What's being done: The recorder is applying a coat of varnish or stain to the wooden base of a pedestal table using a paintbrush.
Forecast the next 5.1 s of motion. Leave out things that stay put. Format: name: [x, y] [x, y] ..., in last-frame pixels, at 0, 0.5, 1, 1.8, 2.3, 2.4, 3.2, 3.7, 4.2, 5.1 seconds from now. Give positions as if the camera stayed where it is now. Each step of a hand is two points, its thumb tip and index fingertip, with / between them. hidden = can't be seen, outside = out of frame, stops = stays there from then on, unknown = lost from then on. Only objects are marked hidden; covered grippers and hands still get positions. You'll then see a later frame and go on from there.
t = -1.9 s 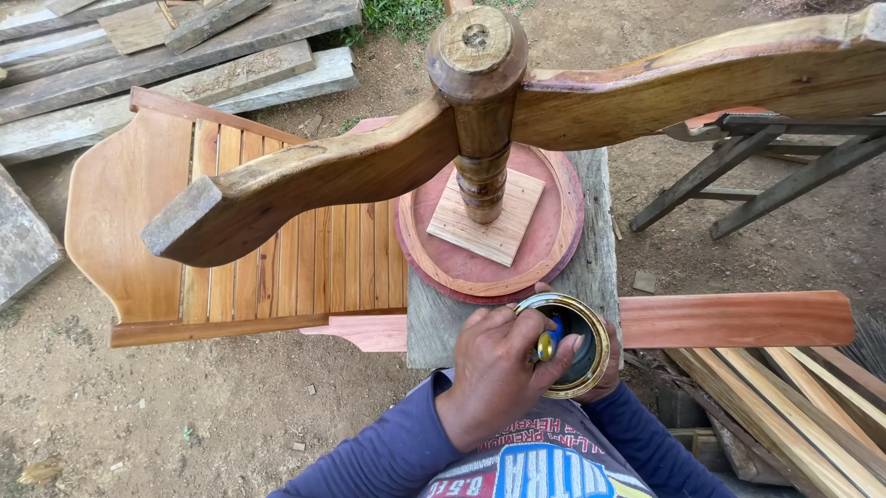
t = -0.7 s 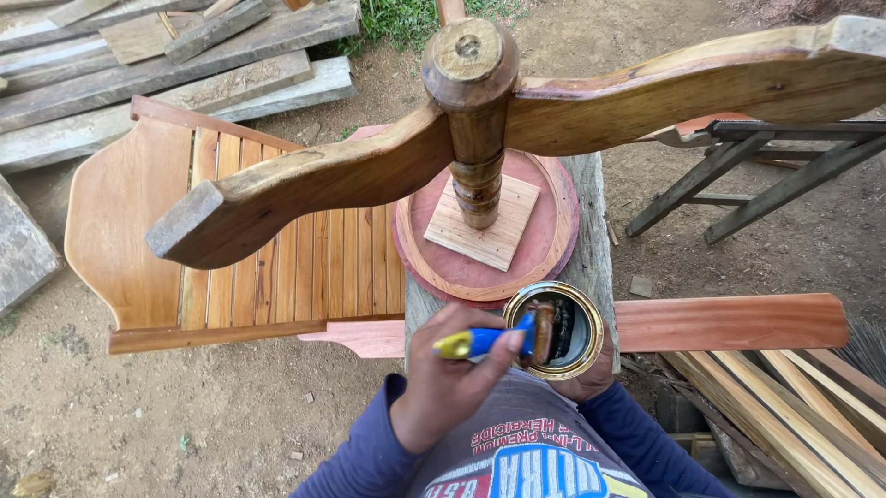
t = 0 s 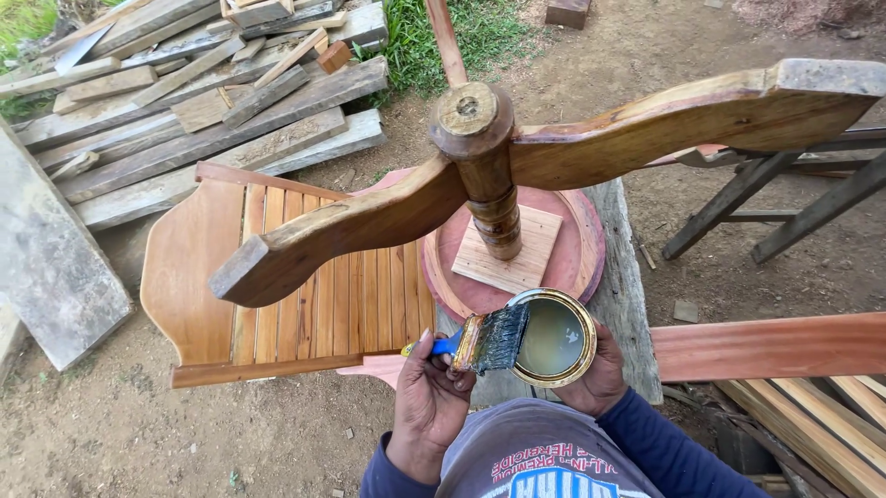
blue-handled paintbrush: [465, 344] [443, 313] [447, 267] [398, 310] [454, 260] [455, 256] [439, 309] [463, 262] [434, 282] [464, 264]
open can of varnish: [548, 339] [551, 334] [556, 340] [546, 344] [559, 344] [561, 343] [554, 345] [563, 348] [553, 351] [564, 354]
left hand: [422, 336]/[438, 342] [417, 366]/[412, 334] [462, 304]/[456, 284] [428, 355]/[417, 340] [474, 300]/[467, 284] [475, 298]/[469, 282] [462, 345]/[449, 340] [486, 300]/[478, 288] [460, 316]/[452, 314] [490, 303]/[478, 294]
right hand: [594, 323]/[553, 311] [599, 323]/[544, 308] [603, 326]/[540, 314] [595, 332]/[538, 320] [609, 338]/[551, 324] [610, 337]/[554, 321] [602, 336]/[547, 325] [611, 342]/[556, 327] [598, 341]/[548, 329] [607, 347]/[554, 333]

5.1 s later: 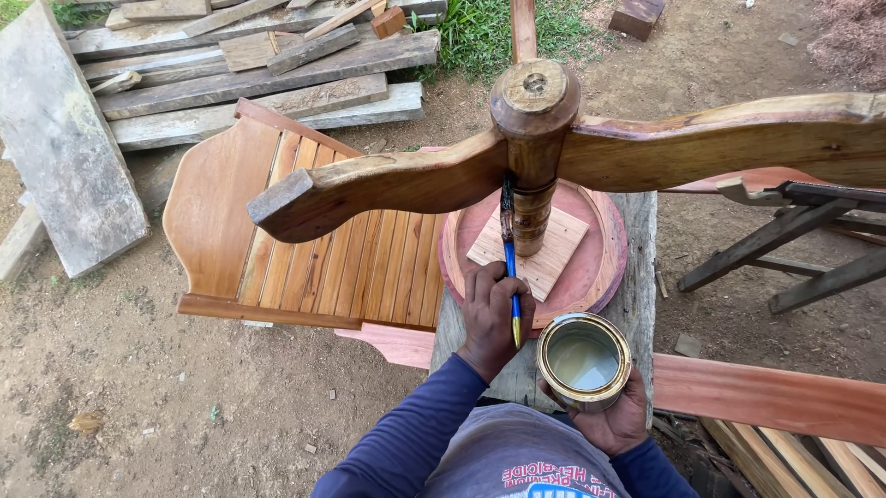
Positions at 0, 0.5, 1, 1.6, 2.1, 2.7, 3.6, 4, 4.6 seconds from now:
blue-handled paintbrush: [509, 249] [483, 261] [460, 296] [481, 256] [451, 317] [466, 250] [440, 271] [346, 302] [370, 320]
open can of varnish: [584, 360] [576, 361] [575, 357] [574, 355] [557, 349] [562, 348] [555, 342] [543, 344] [539, 346]
left hand: [526, 293]/[519, 282] [503, 295]/[497, 297] [486, 334]/[476, 336] [505, 304]/[494, 299] [472, 352]/[458, 360] [497, 303]/[484, 293] [476, 330]/[458, 325] [387, 346]/[370, 357] [407, 366]/[385, 377]
right hand: [631, 361]/[578, 338] [625, 360]/[571, 337] [623, 355]/[567, 334] [616, 350]/[561, 332] [602, 343]/[552, 328] [604, 344]/[554, 328] [594, 339]/[551, 327] [585, 336]/[527, 322] [581, 341]/[523, 324]

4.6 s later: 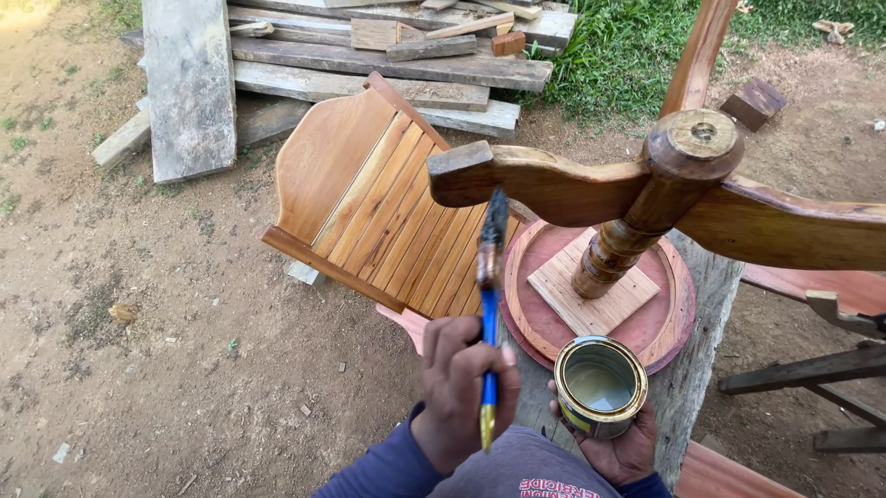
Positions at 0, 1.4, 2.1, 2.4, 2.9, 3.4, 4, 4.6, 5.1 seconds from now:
blue-handled paintbrush: [489, 297] [579, 407] [616, 390] [605, 387] [604, 379] [511, 356] [508, 347] [454, 287] [514, 294]
open can of varnish: [599, 385] [599, 420] [613, 415] [604, 414] [602, 410] [595, 391] [605, 382] [590, 372] [581, 372]
left hand: [508, 351]/[492, 353] [560, 449]/[562, 416] [626, 411]/[618, 380] [618, 407]/[610, 377] [606, 399]/[598, 373] [464, 334]/[475, 326] [453, 358]/[460, 340] [449, 333]/[432, 327] [505, 342]/[492, 333]
right hand: [649, 393]/[588, 358] [623, 379]/[587, 349] [603, 397]/[592, 351] [642, 397]/[601, 362] [667, 410]/[606, 377] [652, 394]/[602, 365] [663, 387]/[601, 350] [645, 374]/[575, 340] [626, 364]/[578, 346]

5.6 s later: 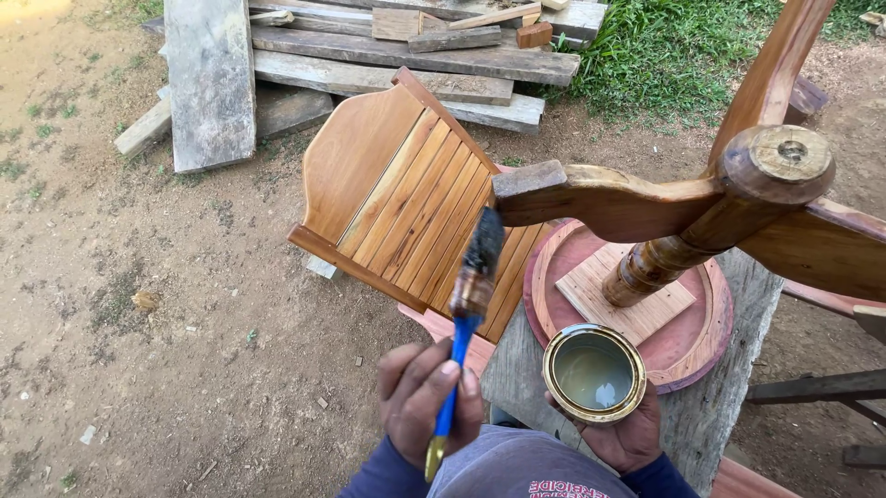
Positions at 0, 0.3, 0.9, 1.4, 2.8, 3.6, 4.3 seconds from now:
blue-handled paintbrush: [465, 321] [569, 301] [424, 306] [441, 284] [426, 293] [427, 245] [448, 279]
open can of varnish: [594, 373] [601, 378] [585, 377] [587, 380] [584, 385] [584, 398] [588, 457]
left hand: [468, 371]/[452, 367] [557, 348]/[551, 337] [424, 353]/[409, 351] [415, 334]/[398, 315] [393, 339]/[378, 318] [382, 264]/[386, 253] [410, 297]/[413, 285]
right hand: [648, 372]/[590, 347] [652, 377]/[597, 354] [636, 373]/[579, 350] [634, 377]/[574, 348] [637, 386]/[584, 357] [639, 402]/[583, 366] [642, 475]/[577, 413]

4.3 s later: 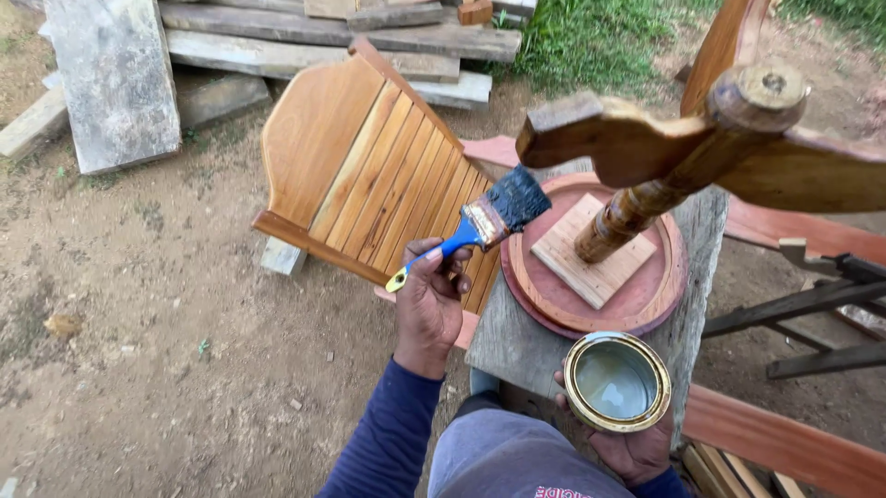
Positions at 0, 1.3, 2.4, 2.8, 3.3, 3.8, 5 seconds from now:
blue-handled paintbrush: [471, 230] [486, 206] [430, 171] [442, 188] [463, 152] [466, 103] [536, 86]
open can of varnish: [616, 383] [593, 342] [588, 332] [591, 332] [588, 338] [552, 321] [542, 310]
left hand: [434, 252]/[432, 241] [435, 228]/[455, 213] [372, 193]/[386, 179] [392, 201]/[405, 191] [410, 152]/[428, 145] [420, 85]/[438, 82] [507, 57]/[522, 62]
right hand: [671, 387]/[597, 347] [629, 329]/[566, 308] [633, 334]/[566, 300] [635, 332]/[567, 301] [622, 323]/[562, 300] [585, 308]/[537, 276] [562, 313]/[547, 272]

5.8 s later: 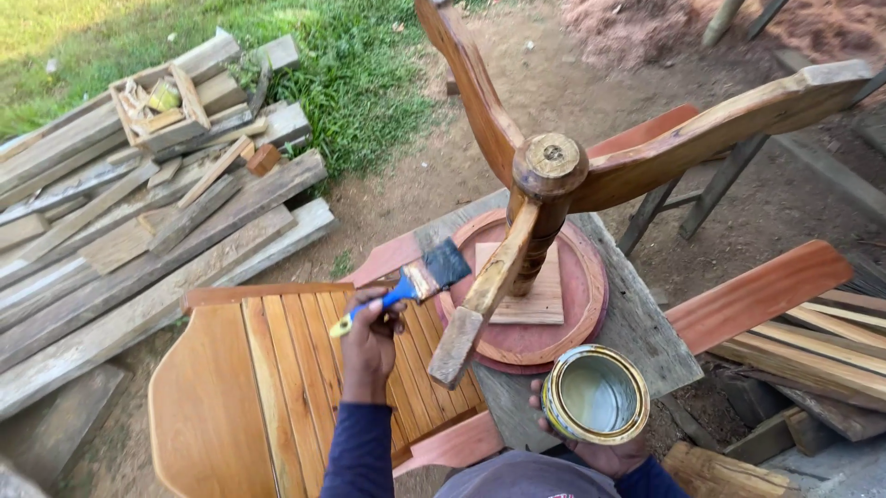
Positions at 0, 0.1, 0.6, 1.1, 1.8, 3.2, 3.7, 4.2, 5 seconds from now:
blue-handled paintbrush: [407, 286] [405, 314] [519, 405] [587, 356] [631, 255] [615, 264] [625, 258] [641, 248] [638, 251]
open can of varnish: [595, 396] [602, 387] [645, 345] [659, 335] [702, 330] [686, 331] [692, 330] [682, 328] [680, 330]
left hand: [375, 307]/[379, 293] [377, 335]/[381, 321] [507, 434]/[510, 425] [608, 403]/[600, 384] [670, 301]/[659, 287] [651, 304]/[645, 293] [665, 299]/[657, 287] [683, 286]/[678, 274] [658, 295]/[652, 287]
right hand: [627, 386]/[553, 371] [638, 375]/[562, 363] [661, 325]/[603, 329] [678, 323]/[623, 321] [725, 313]/[663, 310] [702, 310]/[648, 315] [715, 314]/[665, 313] [705, 313]/[662, 308] [705, 312]/[650, 316]

